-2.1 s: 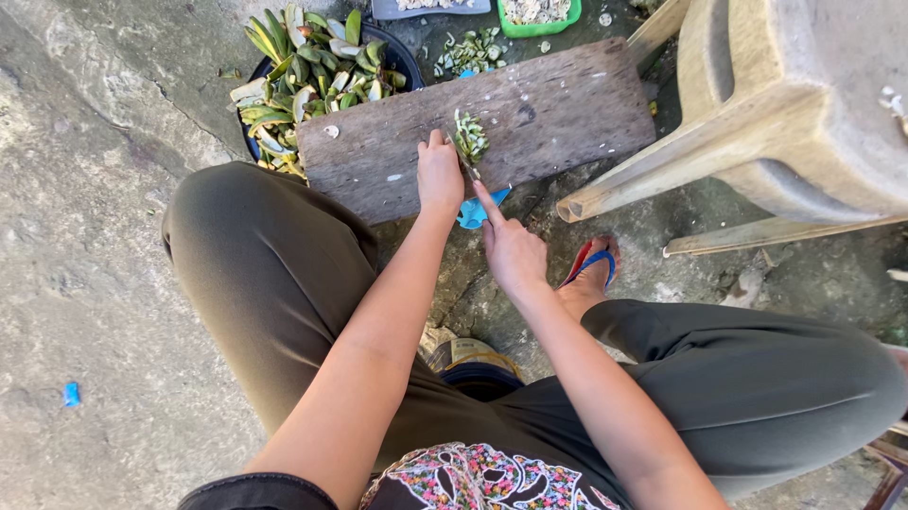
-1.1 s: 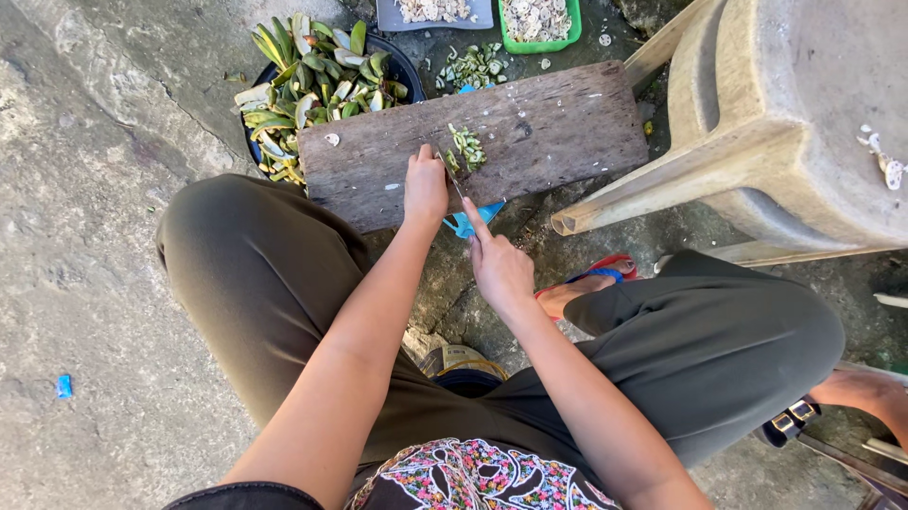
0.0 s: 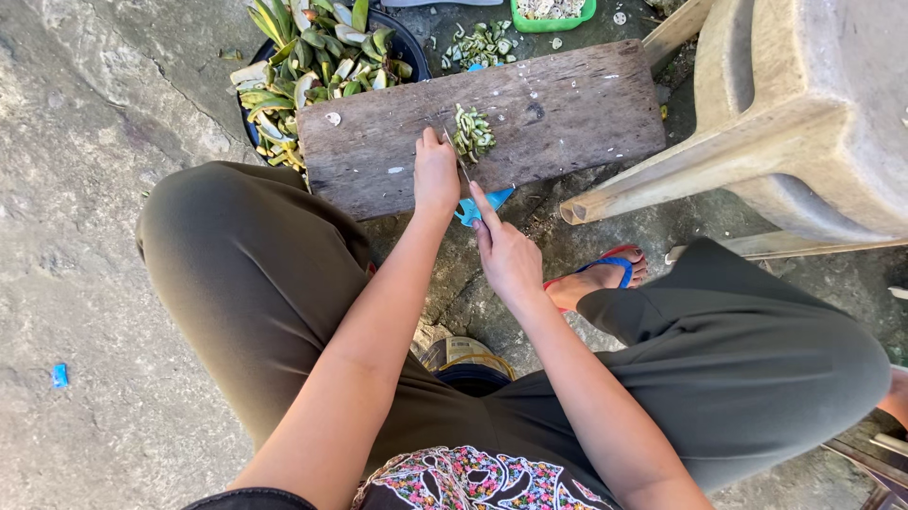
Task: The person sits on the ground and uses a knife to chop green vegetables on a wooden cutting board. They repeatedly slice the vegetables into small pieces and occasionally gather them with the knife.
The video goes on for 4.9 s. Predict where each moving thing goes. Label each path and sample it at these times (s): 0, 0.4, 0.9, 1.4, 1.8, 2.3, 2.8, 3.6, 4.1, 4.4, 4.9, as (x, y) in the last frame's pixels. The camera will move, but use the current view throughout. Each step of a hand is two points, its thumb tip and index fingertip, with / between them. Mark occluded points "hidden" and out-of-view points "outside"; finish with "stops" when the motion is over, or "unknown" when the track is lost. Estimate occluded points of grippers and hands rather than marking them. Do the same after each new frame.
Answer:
kitchen knife: (464, 170) (456, 148) (477, 151) (460, 163) (460, 140) (462, 165) (458, 145) (464, 180) (465, 162) stops
right hand: (476, 227)/(476, 185) (468, 198)/(470, 159) (478, 196)/(488, 159) (473, 219)/(473, 177) (467, 186)/(473, 149) (472, 227)/(474, 184) (467, 192)/(472, 154) (475, 230)/(476, 187) (473, 210)/(474, 170) stops

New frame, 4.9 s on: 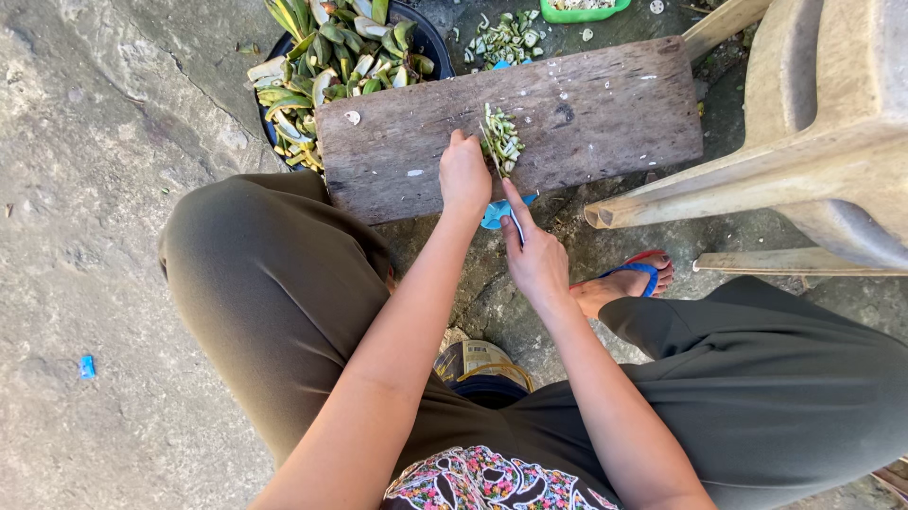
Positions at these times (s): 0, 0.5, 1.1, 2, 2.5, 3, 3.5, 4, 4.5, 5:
kitchen knife: (498, 169) (488, 152) (492, 172) (490, 166) (483, 154) (492, 174) (489, 146) (492, 176) (492, 150) (492, 171)
right hand: (504, 220)/(509, 181) (497, 204)/(501, 165) (503, 228)/(505, 184) (503, 220)/(506, 182) (494, 202)/(498, 165) (502, 231)/(505, 187) (493, 192)/(501, 155) (504, 230)/(505, 185) (498, 190)/(504, 153) (503, 223)/(505, 183)

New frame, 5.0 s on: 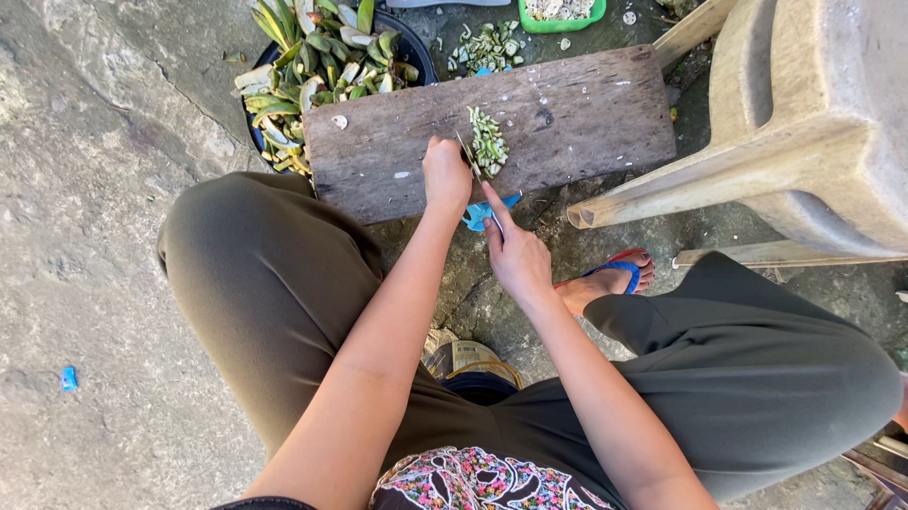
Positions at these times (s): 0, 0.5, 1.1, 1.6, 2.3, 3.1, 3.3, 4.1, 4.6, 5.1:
kitchen knife: (475, 171) (476, 159) (472, 161) (487, 153) (503, 140) (481, 85) (463, 115) (475, 71) (474, 65) (506, 113)
pile of chopped green peel: (488, 142) (488, 142) (488, 142) (488, 142) (499, 117) (499, 39) hidden hidden hidden hidden
green banana peel: hidden hidden hidden hidden hidden hidden hidden hidden (387, 65) (476, 117)
left hand: (456, 161)/(459, 156) (456, 161)/(461, 150) (458, 158)/(460, 152) (457, 146)/(460, 135) (460, 176)/(418, 127) (459, 175)/(419, 128) (467, 182)/(428, 133) (401, 93)/(384, 69) (391, 75)/(386, 61) (473, 120)/(469, 108)
right hand: (488, 222)/(489, 183) (484, 200)/(490, 166) (485, 213)/(488, 177) (495, 203)/(503, 186) (538, 157)/(541, 142) (512, 112)/(519, 100) (498, 147)/(501, 129) (497, 105)/(503, 108) (496, 101)/(501, 103) (505, 148)/(517, 139)

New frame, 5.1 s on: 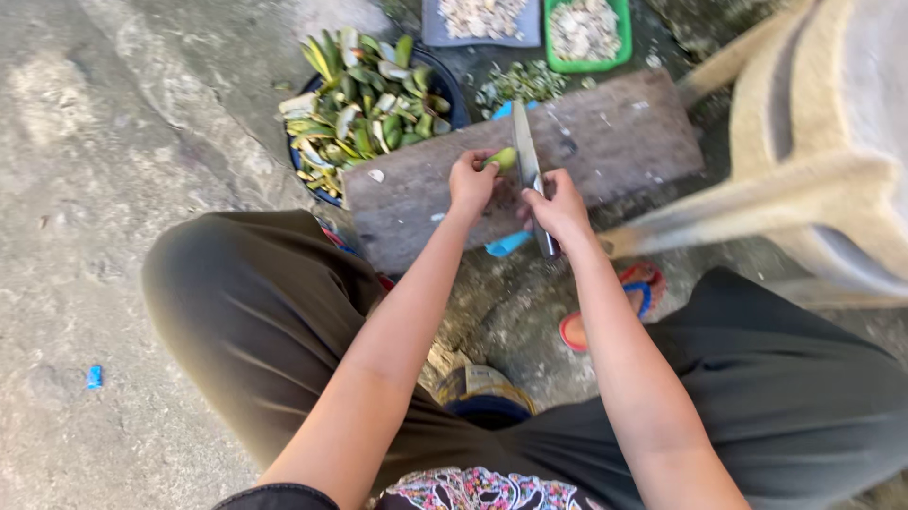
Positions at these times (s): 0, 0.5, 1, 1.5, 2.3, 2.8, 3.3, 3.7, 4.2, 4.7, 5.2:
kitchen knife: (528, 159) (533, 238) (519, 224) (511, 209) (507, 214) (510, 200) (505, 206) (510, 199) (500, 208) (505, 197) (498, 202)
green banana peel: (499, 160) (503, 192) (500, 186) (498, 185) (496, 185) (497, 182) (490, 181) (496, 189) (489, 183) stops
left hand: (497, 163)/(493, 152) (490, 197)/(495, 186) (491, 197)/(498, 192) (490, 197)/(493, 196) (486, 196)/(490, 191) (483, 197)/(491, 171) (480, 192)/(489, 184) (484, 200)/(494, 185) (481, 196)/(484, 194) (480, 197)/(488, 184) (478, 198)/(483, 192)
right hand: (525, 191)/(537, 183) (538, 289)/(546, 246) (524, 270)/(529, 231) (517, 258)/(521, 220) (514, 270)/(520, 230) (511, 243)/(519, 209) (515, 263)/(518, 221) (512, 241)/(519, 208) (510, 268)/(516, 226) (508, 250)/(518, 215) (506, 249)/(512, 213)

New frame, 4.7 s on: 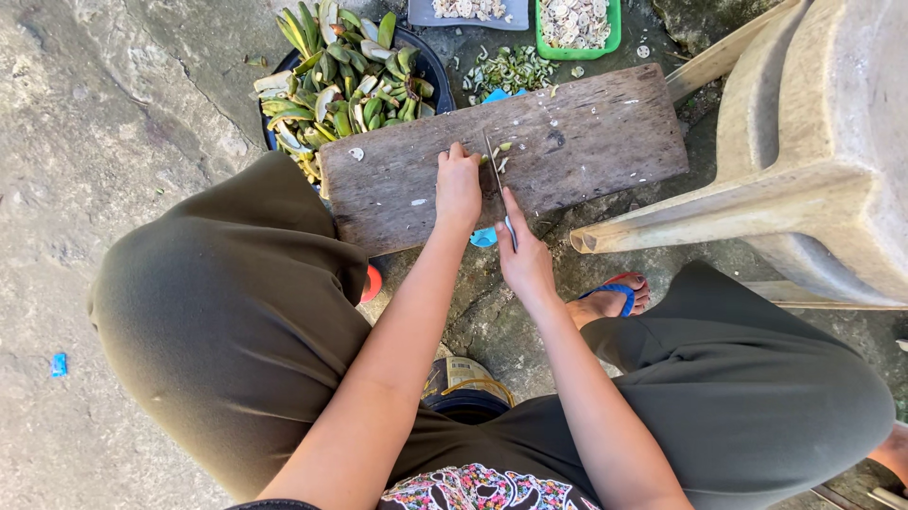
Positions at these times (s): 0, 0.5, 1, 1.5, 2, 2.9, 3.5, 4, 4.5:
kitchen knife: (497, 174) (490, 179) (491, 191) (492, 170) (490, 184) (488, 183) (485, 190) (491, 169) (485, 186)
right hand: (499, 228)/(509, 192) (497, 227)/(503, 191) (503, 250)/(506, 207) (496, 213)/(506, 178) (500, 238)/(504, 198) (499, 238)/(503, 199) (494, 245)/(498, 203) (494, 208)/(502, 176) (494, 238)/(499, 198)

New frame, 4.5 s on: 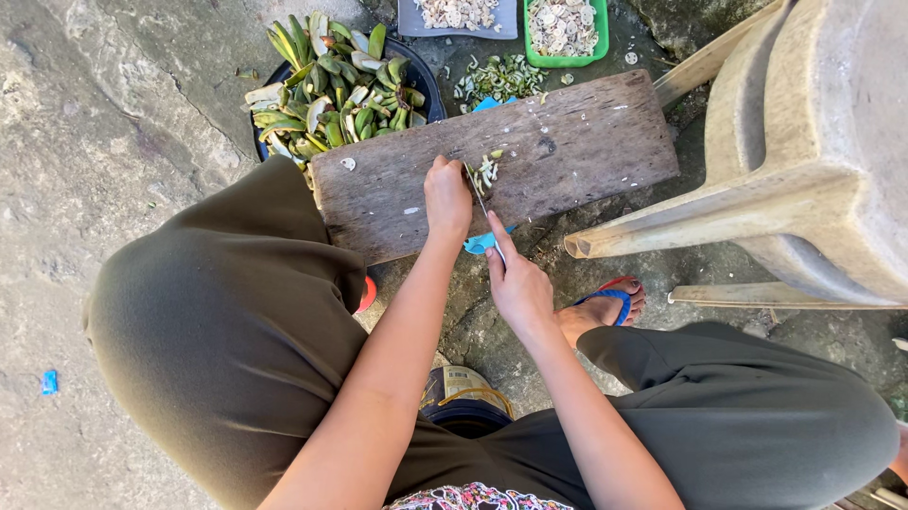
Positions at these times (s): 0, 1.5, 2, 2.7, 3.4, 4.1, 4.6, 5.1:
kitchen knife: (480, 200) (497, 198) (530, 110) (435, 87) (414, 76) (413, 78) (432, 83) (492, 159)
green banana peel: (470, 174) (473, 152) hidden hidden hidden hidden hidden hidden
green banana peel: hidden hidden hidden hidden hidden (357, 122) (327, 113) (481, 163)
left hand: (454, 180)/(459, 174) (453, 167)/(450, 141) (450, 181)/(430, 146) (377, 121)/(362, 115) (375, 129)/(335, 111) (371, 139)/(350, 120) (341, 102)/(315, 101) (473, 171)/(462, 160)
right hand: (489, 251)/(494, 211) (510, 240)/(516, 229) (554, 128)/(559, 118) (454, 117)/(466, 112) (432, 113)/(441, 117) (431, 113)/(438, 118) (450, 117)/(453, 120) (497, 213)/(513, 178)

